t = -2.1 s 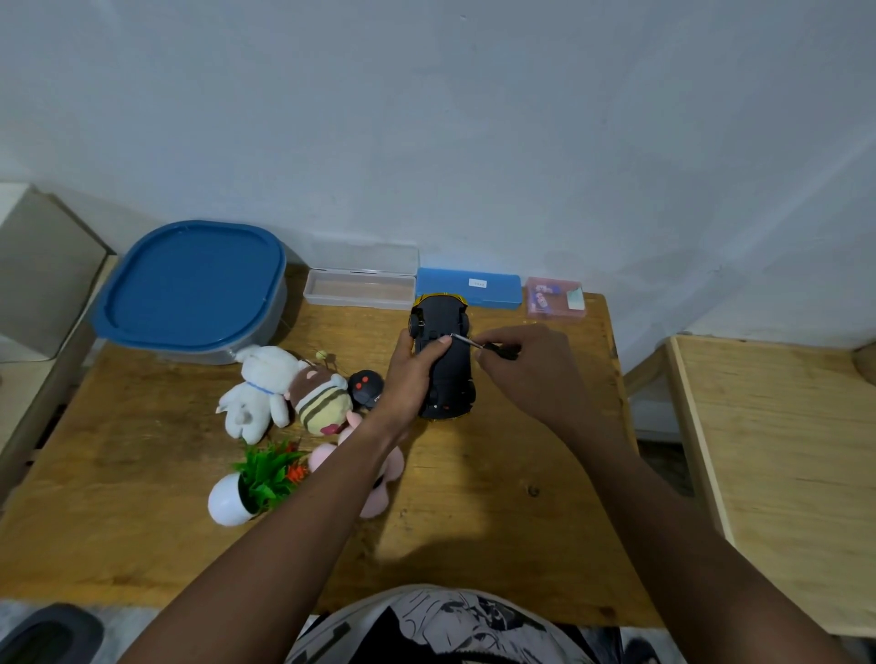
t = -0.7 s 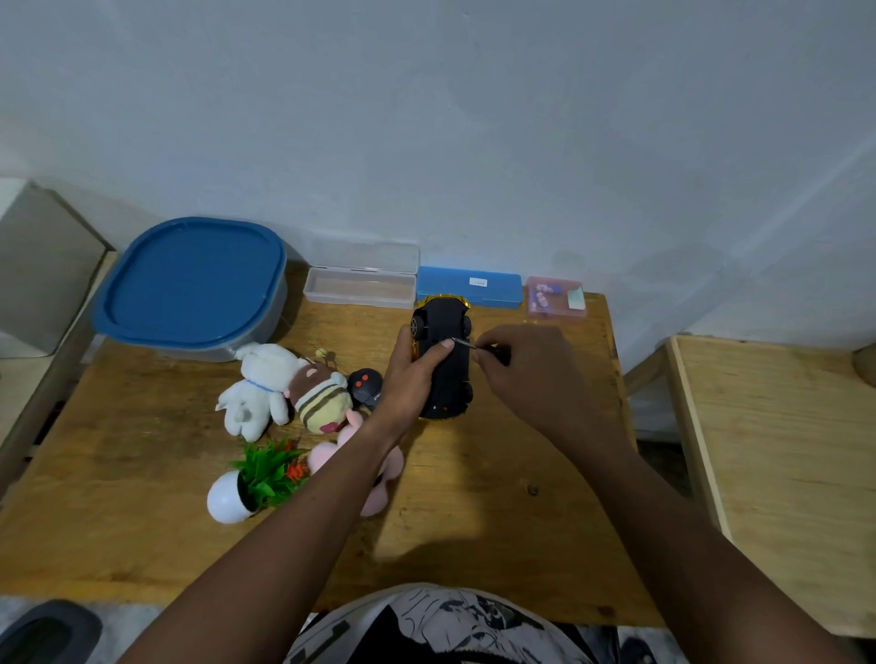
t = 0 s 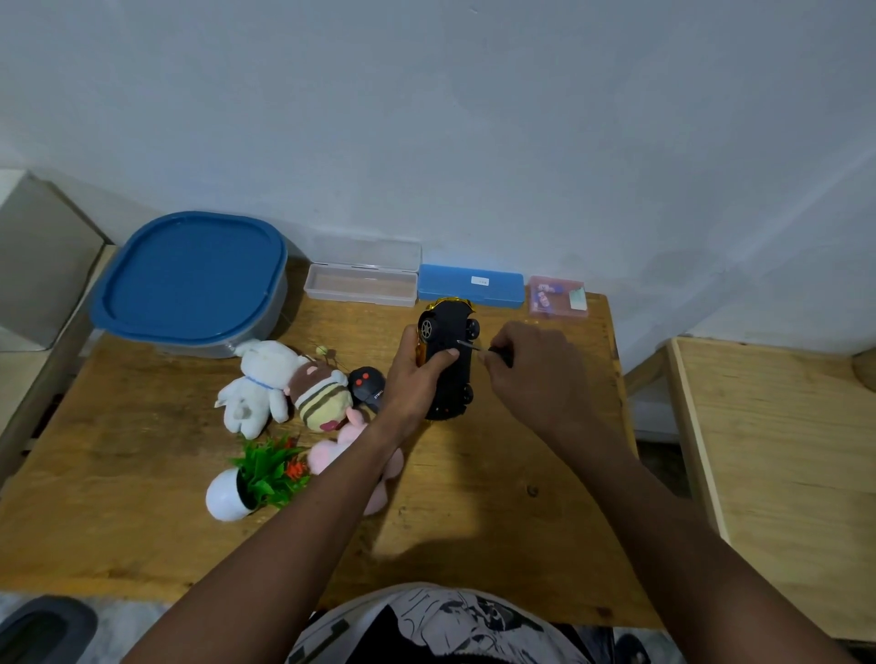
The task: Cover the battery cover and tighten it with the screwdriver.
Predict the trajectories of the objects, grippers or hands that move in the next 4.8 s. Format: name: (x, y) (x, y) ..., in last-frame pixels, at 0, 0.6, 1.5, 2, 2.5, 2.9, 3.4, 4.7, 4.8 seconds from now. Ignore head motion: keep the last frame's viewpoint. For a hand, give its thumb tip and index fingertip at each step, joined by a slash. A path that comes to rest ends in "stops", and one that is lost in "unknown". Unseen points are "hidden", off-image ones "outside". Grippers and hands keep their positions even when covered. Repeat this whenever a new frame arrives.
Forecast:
right hand: (486, 345)/(492, 347) (486, 336)/(501, 363) (495, 336)/(511, 358) (489, 341)/(513, 369) (490, 337)/(508, 352) (492, 351)/(508, 366) (493, 354)/(506, 356) (488, 348)/(503, 374) (489, 345)/(502, 379)

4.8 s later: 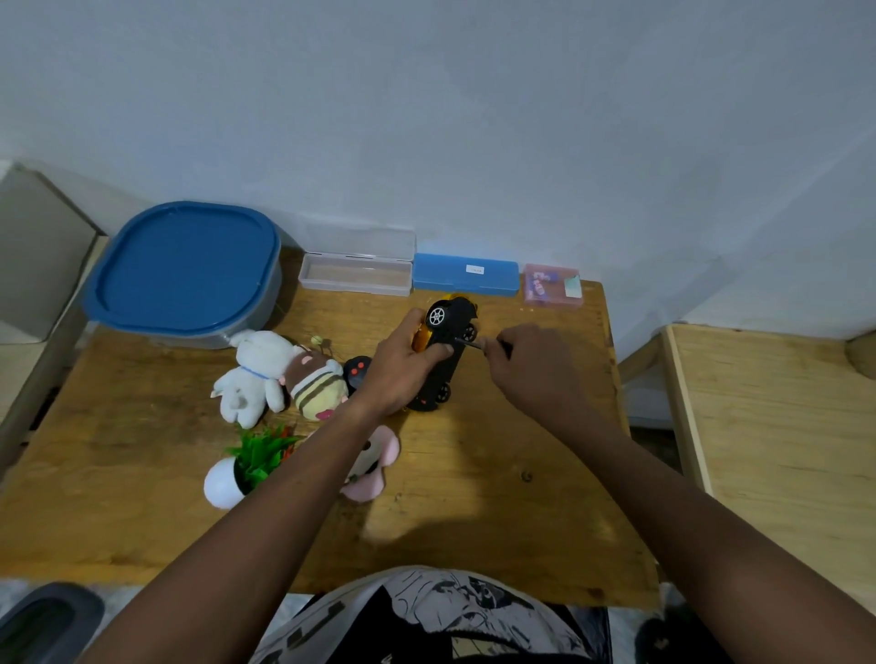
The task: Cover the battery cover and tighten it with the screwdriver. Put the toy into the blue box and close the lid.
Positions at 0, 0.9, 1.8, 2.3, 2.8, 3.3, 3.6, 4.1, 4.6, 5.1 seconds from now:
gold toy car: (442, 350) (450, 332) (446, 350) stops
black-handled screwdriver: (495, 348) (488, 366) (389, 267) (371, 261) hidden hidden hidden hidden hidden hidden
left hand: (448, 340)/(442, 317) (474, 335)/(429, 306) (367, 288)/(349, 220) (342, 282)/(344, 237) (337, 272)/(343, 261) (337, 267)/(343, 260) (358, 273)/(352, 260) (351, 325)/(349, 318) (290, 403)/(292, 387) (140, 315)/(129, 296)
right hand: (482, 333)/(495, 366) (486, 370)/(481, 361) (395, 270)/(391, 262) (387, 261)/(397, 234) (398, 281)/(397, 274) (400, 274)/(393, 271) (400, 293)/(394, 261) (407, 357)/(406, 328) (356, 408)/(349, 384) (206, 308)/(237, 297)

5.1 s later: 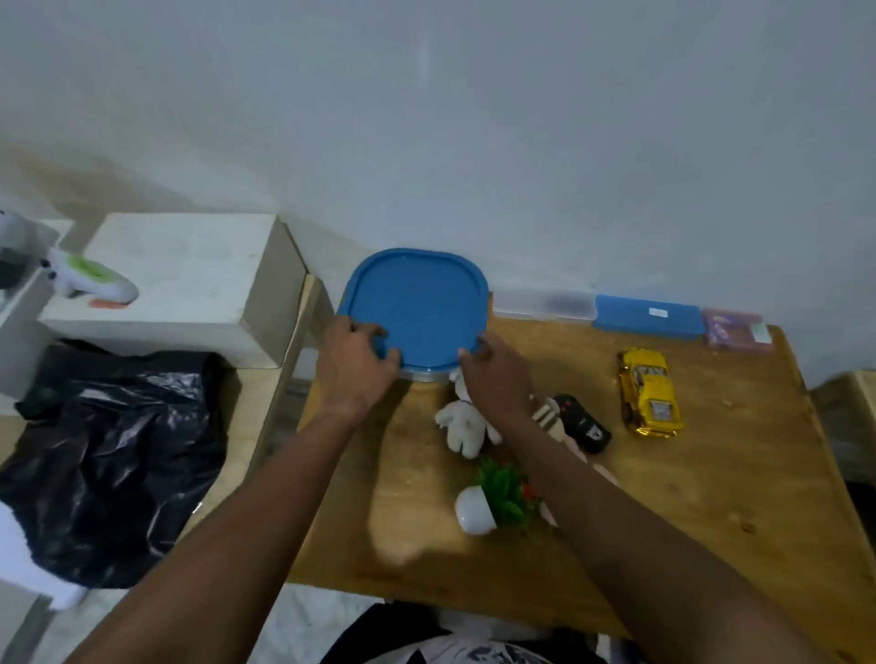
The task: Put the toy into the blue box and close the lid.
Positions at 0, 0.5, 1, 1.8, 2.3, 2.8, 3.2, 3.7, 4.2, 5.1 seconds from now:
blue container lid: (415, 308) (413, 308) (409, 302) (367, 423) (359, 477) (366, 473) stops
white plush toy: (465, 418) (465, 418) (465, 418) (465, 418) (465, 418) (465, 418) (482, 398) (481, 393) (430, 296) (395, 309)
black remote control: (582, 423) (582, 423) (582, 423) (582, 423) (582, 423) (582, 423) (582, 423) (573, 410) (574, 345) (425, 286)
left hand: (396, 352)/(380, 334) (363, 325)/(338, 311) (359, 319)/(333, 314) (298, 452)/(283, 425) (304, 511)/(291, 495) (420, 500)/(414, 457) (507, 458)/(494, 430) (503, 424)/(467, 375) (453, 322)/(419, 300) (385, 319)/(377, 308)
right hand: (460, 348)/(474, 338) (461, 342)/(474, 338) (458, 324)/(474, 335) (421, 474)/(447, 444) (414, 516)/(425, 497) (536, 507)/(537, 481) (573, 458)/(581, 436) (568, 422)/(576, 408) (563, 350)/(584, 335) (438, 286)/(442, 289)

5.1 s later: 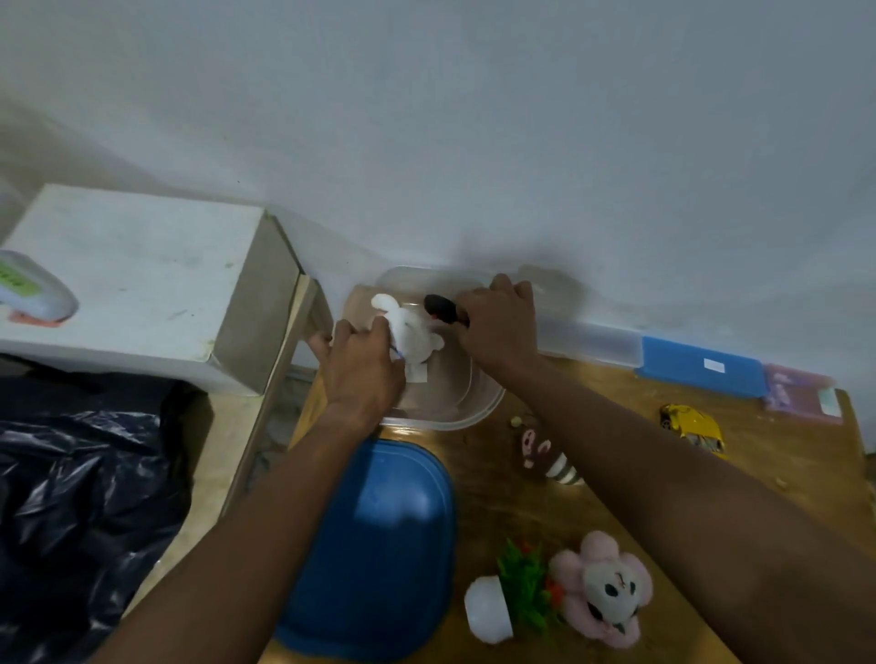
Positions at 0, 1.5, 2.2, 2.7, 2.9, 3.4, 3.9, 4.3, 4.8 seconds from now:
blue container lid: (367, 548) (367, 548) (367, 548) (367, 548) (367, 548) (367, 548) (362, 551) (375, 516) (431, 372)
white plush toy: (405, 333) (388, 322) (388, 322) (388, 322) (388, 322) (388, 322) (388, 322) (388, 322) hidden
striped bee plush: (550, 457) (571, 562) (585, 368) (442, 326) (443, 334) (450, 341) (450, 341) (450, 341) hidden
pink flower plush: (604, 590) (627, 594) (547, 430) (446, 396) (445, 398) (454, 397) (454, 397) (454, 397) hidden
small plant in white pot: (511, 597) (513, 581) (468, 378) (406, 367) (413, 370) (402, 376) (398, 388) (398, 388) hidden
left hand: (396, 357)/(386, 341) (520, 614)/(536, 533) (487, 424)/(475, 350) (411, 391)/(406, 356) (410, 396)/(407, 351) (398, 401)/(398, 349) (325, 496)/(294, 459) (285, 475)/(278, 445) (350, 322)/(359, 305)
right hand: (463, 319)/(468, 323) (553, 596)/(588, 533) (558, 399)/(602, 351) (429, 345)/(464, 307) (455, 362)/(471, 347) (459, 397)/(472, 380) (436, 517)/(455, 510) (452, 482)/(468, 471) (521, 328)/(523, 324)

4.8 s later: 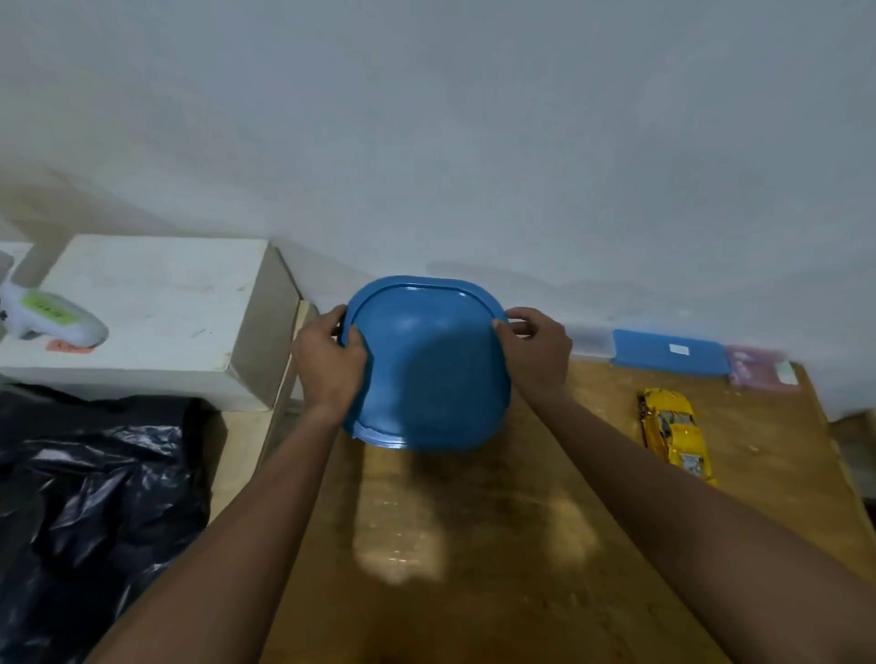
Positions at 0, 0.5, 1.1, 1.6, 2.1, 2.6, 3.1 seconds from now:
blue container lid: (426, 363) (415, 350) (414, 344) stops
left hand: (351, 326)/(358, 312) (347, 313)/(351, 309) (348, 307)/(354, 304) (351, 303)/(352, 297) (350, 298)/(357, 318) (349, 296)/(352, 328) (412, 345)/(400, 310)
right hand: (500, 319)/(502, 317) (488, 311)/(488, 310) (487, 309)/(488, 306) (489, 311)/(491, 307) (489, 308)/(484, 342) (488, 308)/(484, 340) (432, 341)/(454, 305)

